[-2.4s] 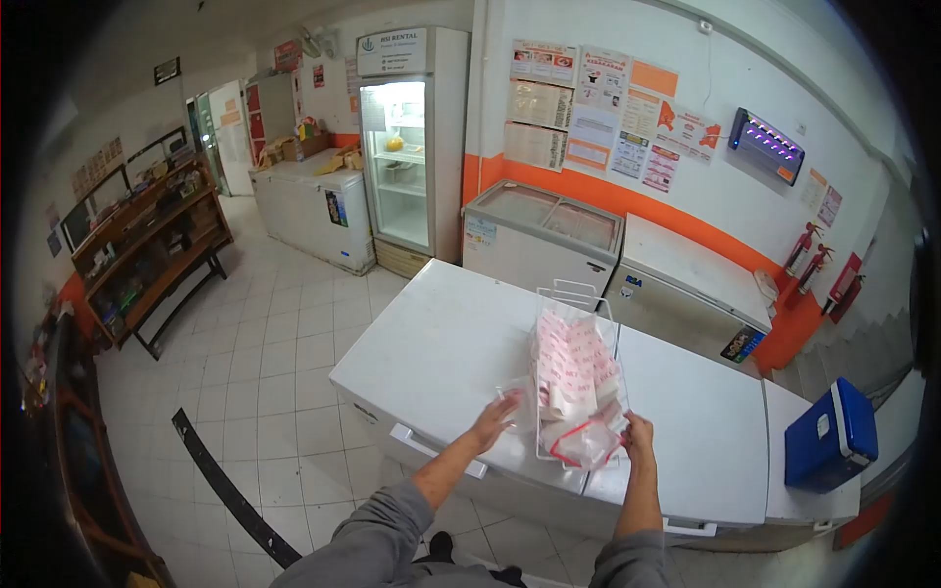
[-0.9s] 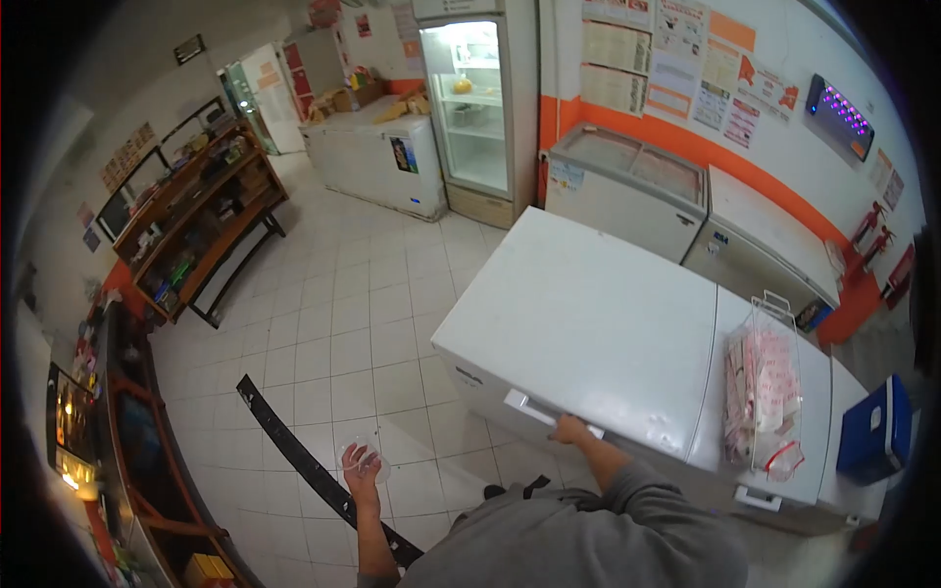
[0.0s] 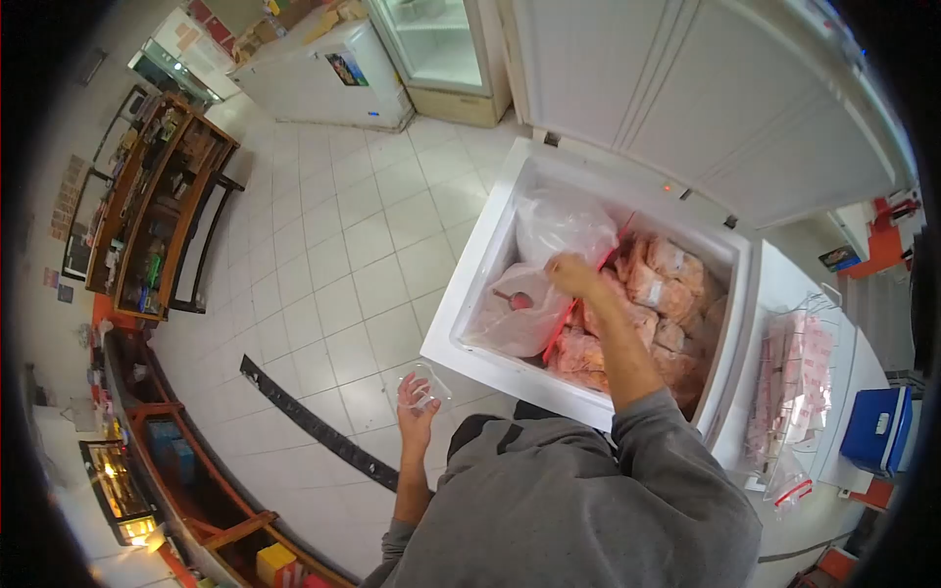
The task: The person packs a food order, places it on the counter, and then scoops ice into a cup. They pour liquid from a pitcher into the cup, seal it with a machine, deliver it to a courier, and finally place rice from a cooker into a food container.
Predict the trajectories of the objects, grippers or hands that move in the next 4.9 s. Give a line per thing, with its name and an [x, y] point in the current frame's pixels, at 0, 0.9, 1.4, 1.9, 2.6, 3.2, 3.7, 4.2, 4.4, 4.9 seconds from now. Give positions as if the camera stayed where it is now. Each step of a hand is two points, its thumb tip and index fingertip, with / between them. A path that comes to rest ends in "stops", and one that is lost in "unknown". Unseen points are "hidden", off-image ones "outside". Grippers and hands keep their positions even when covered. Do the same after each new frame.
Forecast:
clear plastic drink cup: [423, 390] [482, 309] [482, 313] [484, 314] [482, 314] [483, 315] [484, 312] [481, 307] [477, 296] [450, 273]
metal ice scoop: [516, 300] [530, 326] [525, 324] [519, 346] [513, 336] hidden hidden [528, 300] [528, 297] [515, 304]
left hand: [441, 402]/[413, 374] [482, 326]/[477, 297] [481, 329]/[477, 300] [481, 334]/[479, 300] [482, 331]/[480, 299] [480, 333]/[479, 300] [483, 329]/[480, 298] [484, 326]/[478, 295] [482, 317]/[474, 281] [459, 290]/[450, 254]
right hand: [549, 273]/[548, 269] [522, 328]/[528, 329] [512, 317]/[517, 320] [513, 348]/[520, 341] [512, 332]/[517, 333] [511, 315]/[516, 314] [510, 304]/[511, 305] [524, 309]/[523, 314] [523, 316]/[523, 322] [514, 327]/[511, 335]

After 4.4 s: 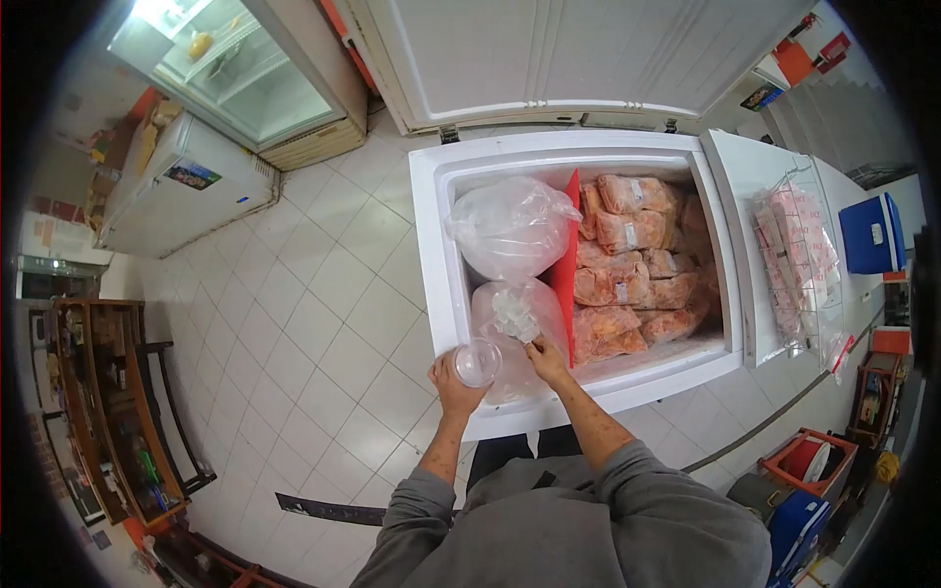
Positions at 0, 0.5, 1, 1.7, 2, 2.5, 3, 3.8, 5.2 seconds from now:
clear plastic drink cup: [476, 363] [435, 364] [497, 368] [486, 387] [487, 387] [489, 389] [476, 387] [510, 363] outside
white chest freezer lid: [559, 56] [559, 56] [559, 56] [559, 56] [559, 56] [559, 56] [559, 56] [559, 56] outside
metal ice scoop: [516, 318] [513, 341] [537, 365] [519, 329] [527, 333] [523, 332] [518, 332] [546, 374] [543, 404]
left hand: [494, 378]/[464, 350] [456, 370]/[424, 343] [515, 379]/[490, 345] [499, 402]/[476, 377] [499, 400]/[476, 377] [498, 403]/[476, 380] [495, 392]/[464, 368] [521, 377]/[508, 338] [489, 567]/[457, 584]
right hand: [526, 343]/[527, 346] [529, 366]/[529, 374] [562, 364]/[565, 364] [505, 341]/[507, 341] [517, 339]/[519, 340] [498, 328]/[498, 332] [528, 351]/[531, 357] [576, 372]/[576, 365] unknown

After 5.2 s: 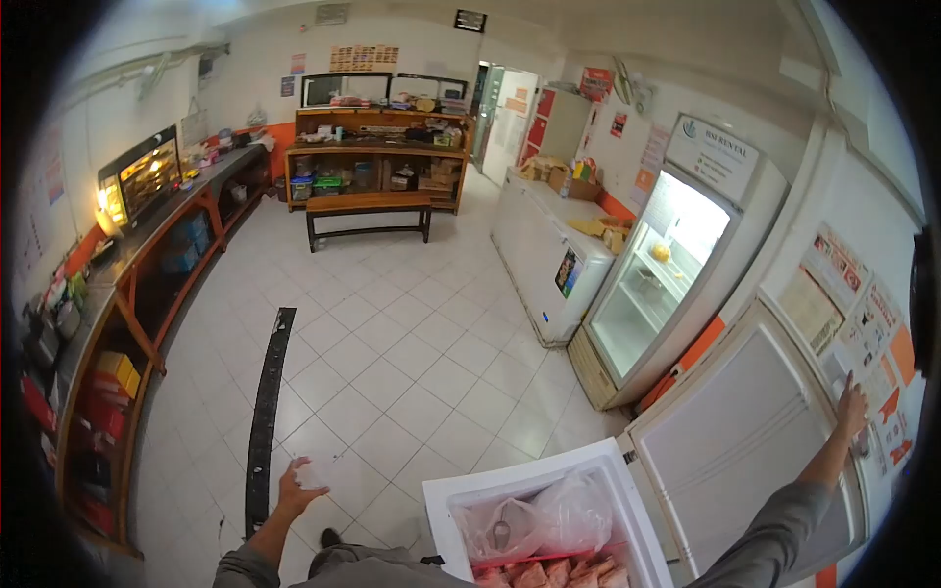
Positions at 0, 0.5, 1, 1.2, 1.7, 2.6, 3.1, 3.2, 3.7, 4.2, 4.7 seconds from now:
clear plastic drink cup: [315, 473] [296, 501] outside outside hidden hidden hidden hidden hidden hidden hidden
white chest freezer lid: [743, 448] [639, 472] [536, 504] hidden hidden hidden hidden hidden hidden hidden hidden
left hand: [328, 492]/[309, 461] [315, 515]/[292, 489] outside/[191, 570] outside unknown
right hand: [853, 395]/[860, 381] [651, 587]/[691, 586] outside [354, 579]/[355, 567] [167, 553]/[169, 542] unknown

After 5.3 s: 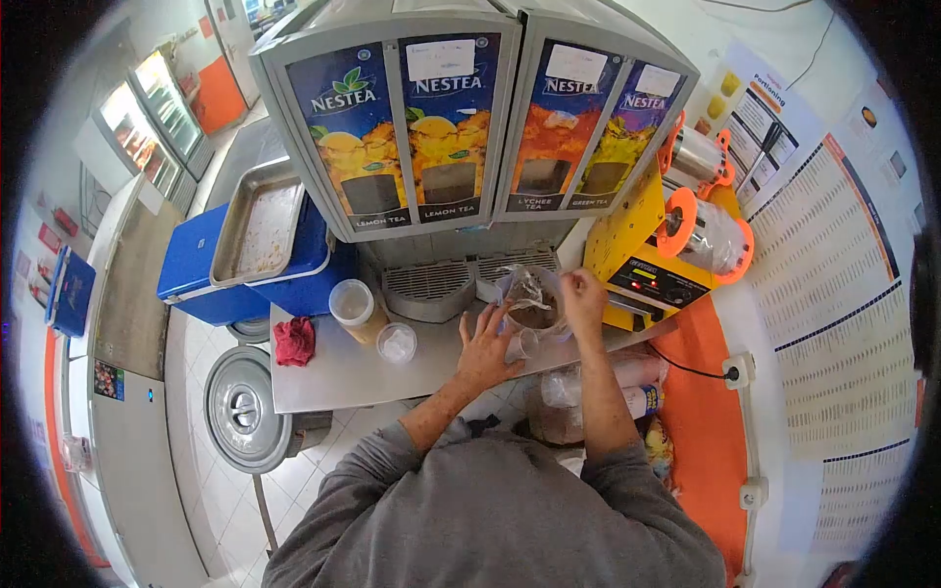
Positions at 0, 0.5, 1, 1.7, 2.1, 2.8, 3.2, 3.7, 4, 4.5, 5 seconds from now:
small clear measuring glass: [522, 344] [462, 321] [477, 324] [468, 348] [461, 351] [452, 350] [445, 354] [403, 369] [368, 370] [372, 357] [354, 364]
translucent purple pitcher: [534, 309] [529, 308] [533, 332] [534, 338] [527, 334] [519, 332] [509, 334] [500, 337] [492, 337] [509, 338] [515, 337]
left hand: [518, 361]/[515, 325] [478, 338]/[465, 310] [484, 340]/[475, 312] [479, 361]/[469, 331] [475, 365]/[464, 335] [467, 365]/[455, 334] [462, 368]/[447, 336] [425, 380]/[406, 353] [383, 380]/[364, 358] [374, 370]/[364, 343] [367, 358]/[370, 344]
right hand: [558, 279]/[564, 279] [565, 303]/[565, 311] [566, 316]/[575, 317] [556, 317]/[574, 322] [549, 313]/[565, 319] [537, 307]/[563, 313] [528, 306]/[556, 311] [530, 316]/[537, 316] [525, 322]/[537, 334] [546, 326]/[547, 326] [550, 329]/[557, 326]

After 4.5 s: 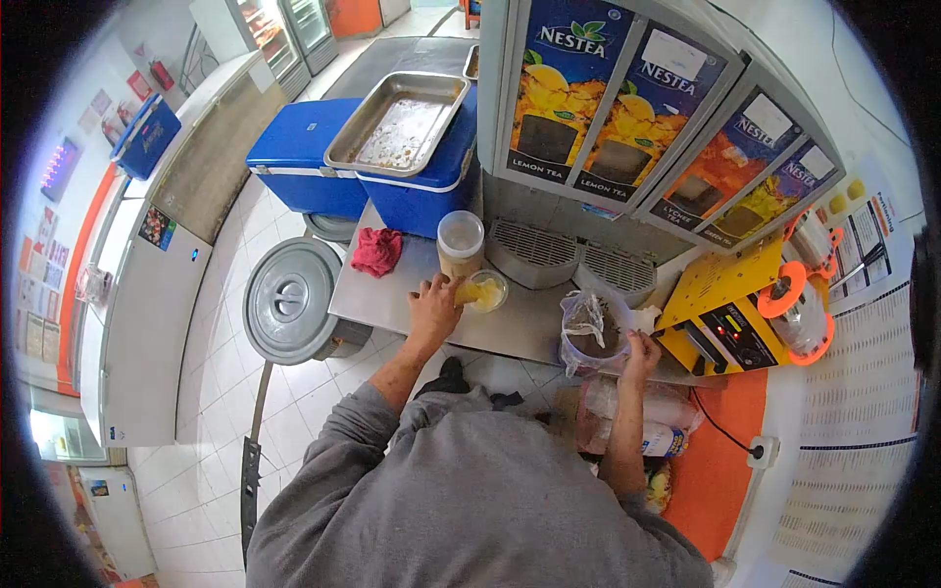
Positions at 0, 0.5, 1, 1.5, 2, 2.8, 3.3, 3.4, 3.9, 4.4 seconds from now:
small clear measuring glass: [465, 294] [443, 294] [473, 292] [514, 309] [517, 302] [499, 293] [451, 287] [448, 285] [508, 271] [542, 223]
translucent purple pitcher: [595, 329] [599, 331] [590, 324] [573, 318] [573, 307] [574, 308] [578, 294] stops
left hand: [458, 307]/[459, 278] [456, 293]/[464, 280] [485, 311]/[480, 275] [523, 329]/[515, 294] [521, 323]/[516, 287] [509, 312]/[500, 276] [457, 295]/[473, 274] [463, 292]/[473, 274] [499, 287]/[511, 256] [543, 243]/[533, 218]
right hand: [634, 332]/[633, 333] [634, 337]/[639, 338] [630, 327]/[633, 344] [613, 304]/[633, 324] [611, 295]/[631, 309] [622, 300]/[626, 310] [620, 310]/[618, 309] [618, 309]/[618, 308] [631, 317]/[628, 314] [570, 369]/[574, 371]

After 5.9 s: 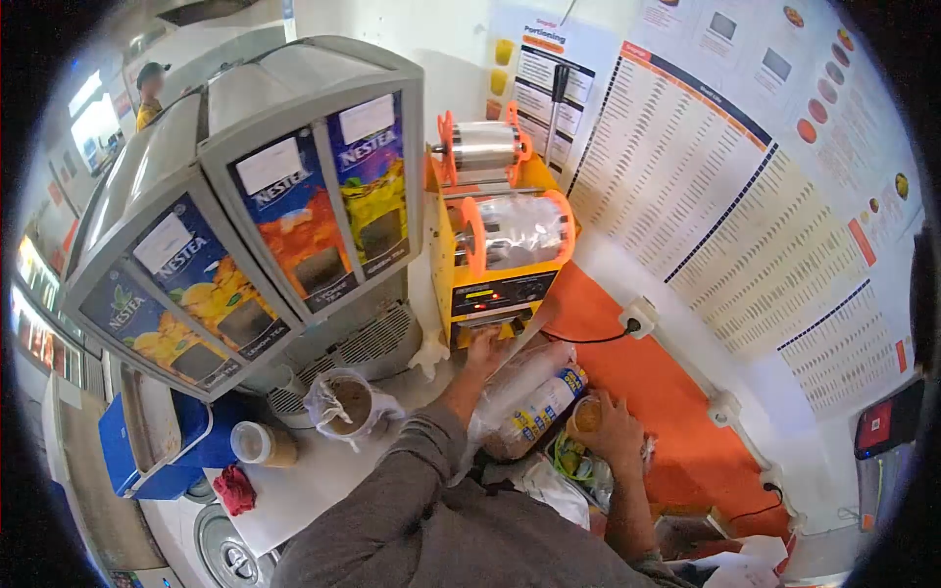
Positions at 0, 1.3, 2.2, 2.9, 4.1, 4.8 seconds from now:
clear plastic drink cup: [590, 416] [500, 331] hidden hidden hidden [476, 328]
cup sealer sliding metal tray: [490, 329] [559, 317] [559, 317] [559, 317] [484, 335] [489, 341]
cup sealer lever with black grip: [560, 84] [560, 84] [560, 84] [618, 117] [581, 88] [544, 94]
left hand: [498, 330]/[497, 320] [509, 402]/[507, 387] [588, 226]/[573, 164] [532, 252]/[544, 226] [498, 337]/[484, 324] [501, 373]/[492, 364]
right hand: [576, 434]/[602, 394] [508, 344]/[527, 315] [589, 206]/[588, 205] [621, 92]/[610, 116] [573, 79]/[575, 82] [506, 270]/[521, 241]

